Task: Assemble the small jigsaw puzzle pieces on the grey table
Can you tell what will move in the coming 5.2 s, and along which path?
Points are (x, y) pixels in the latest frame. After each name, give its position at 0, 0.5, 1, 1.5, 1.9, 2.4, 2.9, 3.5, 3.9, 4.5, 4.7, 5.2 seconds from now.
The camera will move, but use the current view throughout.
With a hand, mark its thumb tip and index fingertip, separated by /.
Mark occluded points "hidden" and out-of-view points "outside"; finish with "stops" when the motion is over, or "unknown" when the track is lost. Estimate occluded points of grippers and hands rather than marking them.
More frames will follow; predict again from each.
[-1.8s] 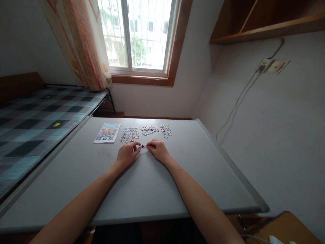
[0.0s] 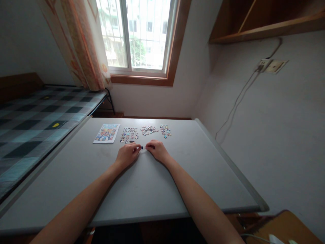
dark jigsaw piece: (142, 148) (142, 147) (142, 147) (142, 147) (143, 147) (171, 135) (170, 138) stops
right hand: (147, 148)/(145, 149) (146, 148)/(143, 145) (146, 148)/(144, 147) (145, 149)/(144, 147) (146, 148)/(145, 146) (172, 137)/(172, 136) (173, 138)/(171, 137) (172, 137)/(169, 137) (172, 137)/(169, 136) (146, 147)/(146, 141) (146, 145)/(145, 138) (147, 143)/(146, 135)

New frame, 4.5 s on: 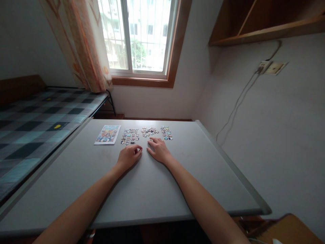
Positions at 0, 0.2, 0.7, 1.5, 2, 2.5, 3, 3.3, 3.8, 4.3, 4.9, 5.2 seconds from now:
multicoloured jigsaw piece: hidden hidden (150, 136) (152, 143) (150, 144) (145, 147) stops

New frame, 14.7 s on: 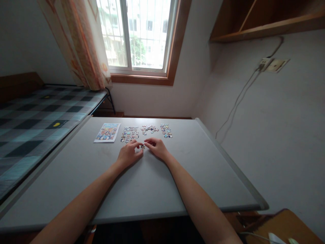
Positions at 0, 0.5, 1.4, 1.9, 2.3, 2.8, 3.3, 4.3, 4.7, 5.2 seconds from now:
multicoloured jigsaw piece: (143, 146) (144, 145) (139, 142) (138, 141) (138, 141) (138, 141) (138, 141) (138, 141) hidden hidden
multicoloured jigsaw piece: (145, 134) (145, 134) (145, 134) (145, 134) (145, 134) (145, 134) (149, 141) (141, 143) stops
left hand: (142, 149)/(143, 146) (141, 148)/(144, 144) (135, 142)/(132, 146) (137, 146)/(130, 152) (136, 146)/(130, 151) (136, 146)/(130, 150) (135, 146)/(130, 150) (138, 146)/(136, 146) (139, 145)/(139, 143) (138, 144)/(139, 145)
right hand: (144, 144)/(144, 143) (146, 144)/(144, 143) (142, 145)/(138, 144) (139, 144)/(137, 143) (142, 142)/(140, 137) (142, 141)/(143, 135) (148, 141)/(150, 139) (142, 143)/(143, 142) stops

